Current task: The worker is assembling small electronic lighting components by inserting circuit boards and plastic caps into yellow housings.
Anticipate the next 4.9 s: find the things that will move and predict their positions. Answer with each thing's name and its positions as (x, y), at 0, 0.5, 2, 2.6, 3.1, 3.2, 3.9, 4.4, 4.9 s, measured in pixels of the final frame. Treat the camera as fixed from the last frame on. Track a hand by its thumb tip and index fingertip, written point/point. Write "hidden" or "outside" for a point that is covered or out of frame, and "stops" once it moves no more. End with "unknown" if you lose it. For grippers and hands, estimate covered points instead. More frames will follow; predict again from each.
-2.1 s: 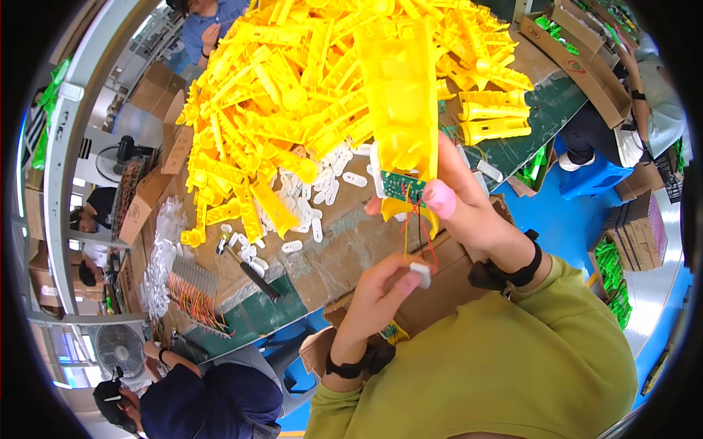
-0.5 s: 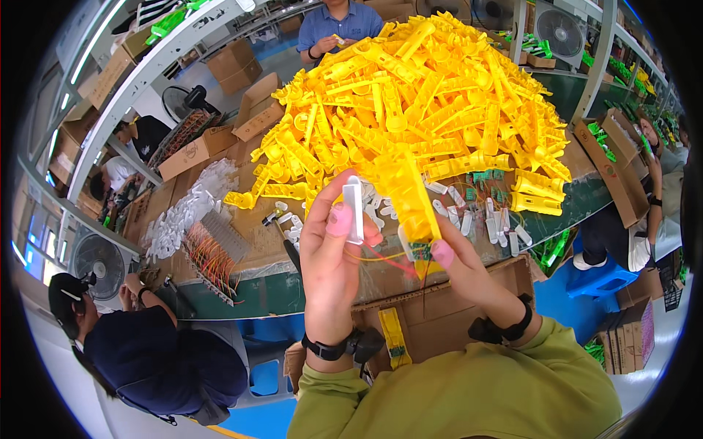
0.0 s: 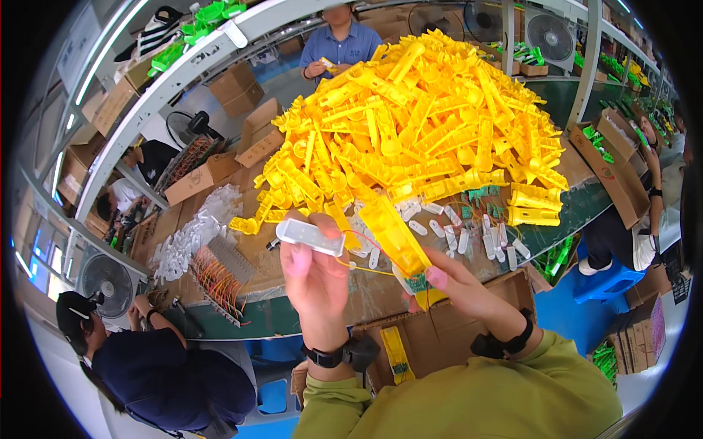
yellow plastic housing: (398, 241) (416, 223) (401, 241) (388, 254) (416, 303) (426, 330) (450, 339) (457, 344) (457, 344)
white wired light module: (310, 236) (307, 206) (359, 234) (358, 240) (393, 297) (390, 336) (463, 344) hidden hidden
white oval plastic cap: (345, 263) (345, 263) (345, 263) (345, 263) (345, 263) (345, 263) (345, 263) (346, 267) (367, 269)
left hand: (292, 249)/(301, 231) (290, 210)/(304, 168) (334, 205)/(352, 201) (346, 230)/(345, 222) (388, 316)/(410, 300) (408, 358)/(420, 323) (364, 294)/(357, 282) (343, 273)/(343, 263) (364, 272)/(362, 268)
right hand: (432, 269)/(404, 253) (441, 254)/(413, 232) (420, 279)/(411, 237) (413, 290)/(390, 270) (449, 316)/(420, 304) (461, 333)/(432, 322) (457, 341)/(468, 338) (468, 303)/(463, 303) (535, 213)/(531, 191)

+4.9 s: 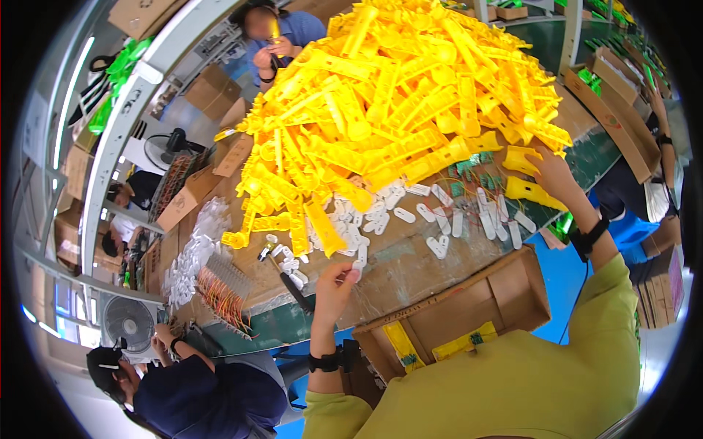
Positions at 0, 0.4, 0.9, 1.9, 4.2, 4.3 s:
yellow plastic housing: (523, 161) (522, 157) (518, 157) (421, 282) (407, 284) (407, 281)
white oval plastic cap: (357, 270) (359, 265) (344, 257) (351, 340) hidden hidden
left hand: (355, 273)/(353, 268) (359, 262)/(359, 257) (353, 249)/(351, 229) (389, 326)/(391, 329) (399, 293)/(403, 289) (399, 291)/(402, 287)
right hand: (537, 176)/(529, 151) (540, 171)/(539, 155) (528, 163)/(525, 141) (457, 259)/(432, 246) (498, 183)/(492, 176) (502, 183)/(493, 174)

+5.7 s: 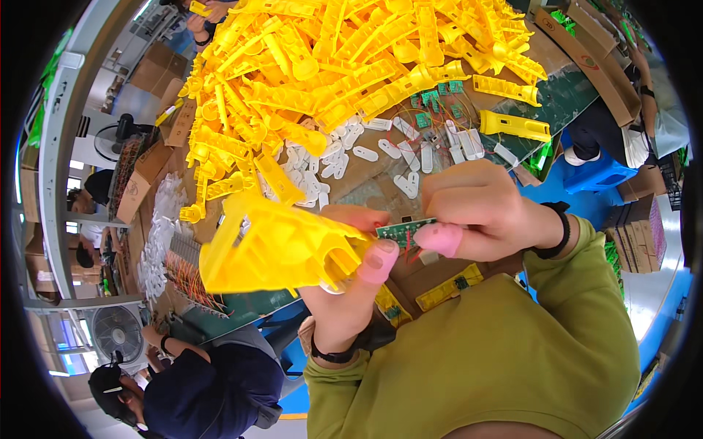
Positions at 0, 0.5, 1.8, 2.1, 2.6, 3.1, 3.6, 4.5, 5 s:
yellow plastic housing: (291, 247) (292, 220) (292, 199) (282, 201) (281, 195) (300, 202) (333, 164) (360, 187) (352, 186)
white oval plastic cap: (327, 288) (308, 269) (315, 263) (311, 264) (306, 260) (317, 276) (323, 233) (334, 243) (338, 264)
green wired circuit board: (404, 233) (397, 239) (339, 260) (332, 259) (326, 257) (345, 275) (352, 239) (363, 259) (373, 277)
left hand: (392, 247)/(365, 220) (340, 263)/(354, 205) (248, 234)/(334, 192) (242, 240)/(325, 192) (240, 232)/(325, 188) (244, 245)/(314, 164) (342, 267)/(314, 238) (352, 279)/(336, 263) (366, 281)/(342, 247)
right hand: (419, 246)/(453, 230) (414, 241)/(447, 235) (356, 264)/(387, 256) (350, 249)/(372, 246) (339, 258)/(373, 247) (353, 281)/(314, 254) (362, 241)/(329, 225) (371, 278)/(335, 227) (384, 298)/(344, 227)

